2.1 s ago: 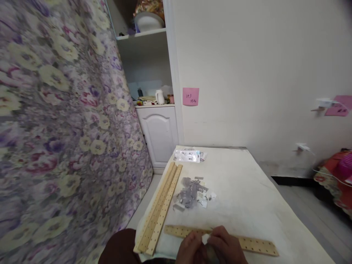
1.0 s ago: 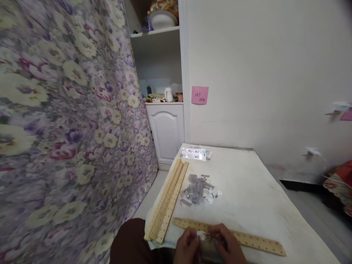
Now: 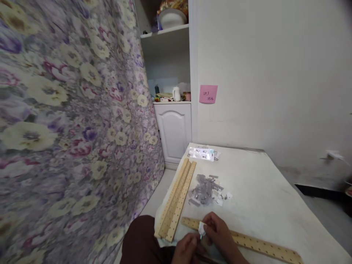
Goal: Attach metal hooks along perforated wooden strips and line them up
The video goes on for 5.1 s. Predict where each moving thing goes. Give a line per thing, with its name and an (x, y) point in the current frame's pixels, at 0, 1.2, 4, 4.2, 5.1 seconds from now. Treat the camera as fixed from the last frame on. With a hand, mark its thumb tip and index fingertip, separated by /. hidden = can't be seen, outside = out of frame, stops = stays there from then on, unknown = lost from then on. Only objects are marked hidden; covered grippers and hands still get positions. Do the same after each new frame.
white adhesive metal hook: (202, 230) (190, 224) (189, 224) stops
left hand: (198, 236)/(201, 244) (187, 226)/(188, 230) unknown
right hand: (203, 226)/(205, 227) (195, 219)/(192, 220) (191, 220)/(189, 221) (191, 217)/(188, 220) (192, 240)/(184, 223)

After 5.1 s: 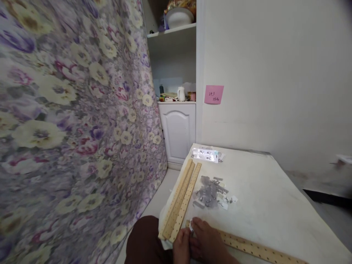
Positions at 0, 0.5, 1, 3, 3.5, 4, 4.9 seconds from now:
white adhesive metal hook: (224, 205) (224, 205) (224, 205) (224, 205) (226, 205) (227, 216) (224, 242)
right hand: (197, 242)/(189, 225) (208, 231)/(199, 221) (215, 239)/(206, 228) (228, 207)/(225, 204) (228, 208)/(225, 205) (226, 214)/(226, 215) (227, 250)/(222, 238)

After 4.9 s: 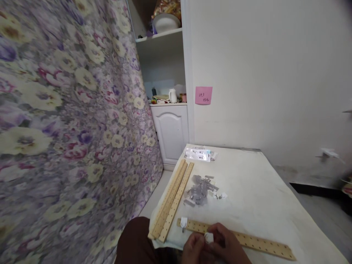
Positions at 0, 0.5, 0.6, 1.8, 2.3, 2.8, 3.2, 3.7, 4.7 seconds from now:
white adhesive metal hook: (209, 238) (205, 235) (203, 234) (201, 228) (201, 227) (201, 229) (201, 229) (201, 228) (200, 226)
right hand: (213, 246)/(209, 234) (210, 232)/(203, 230) (208, 228)/(202, 228) (205, 223)/(201, 227) (206, 223)/(201, 225) (205, 223)/(201, 224) (203, 225)/(202, 223) (203, 221)/(202, 222) (218, 237)/(212, 229)

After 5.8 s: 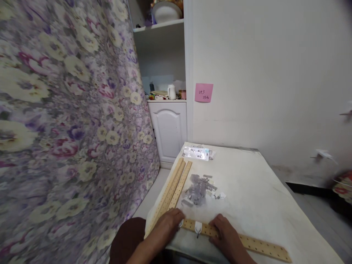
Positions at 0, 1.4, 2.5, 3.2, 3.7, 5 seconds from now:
left hand: (178, 224)/(188, 222) (173, 227)/(181, 224) (170, 228)/(182, 220) (173, 224)/(179, 219) (190, 255)/(195, 233) (191, 251)/(196, 228)
right hand: (217, 240)/(211, 230) (185, 220)/(182, 220) (182, 222)/(182, 219) (204, 240)/(197, 222) (202, 234)/(196, 226) (204, 231)/(196, 224)

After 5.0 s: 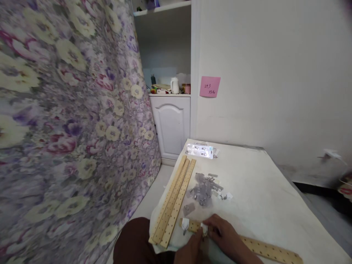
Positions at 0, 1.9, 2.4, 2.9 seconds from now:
white adhesive metal hook: (229, 196) (224, 196) (228, 197) (231, 235)
right hand: (212, 234)/(204, 226) (227, 199)/(224, 197) (229, 198)/(230, 201) (234, 237)/(239, 241)

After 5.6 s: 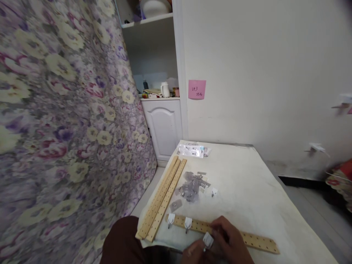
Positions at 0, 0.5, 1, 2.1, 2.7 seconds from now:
white adhesive metal hook: (208, 241) (207, 239) (204, 230) (206, 228) (206, 227)
right hand: (213, 234)/(211, 233) (211, 233)/(210, 236) (211, 226)/(208, 229) (211, 222)/(208, 226) (210, 222)/(208, 227)

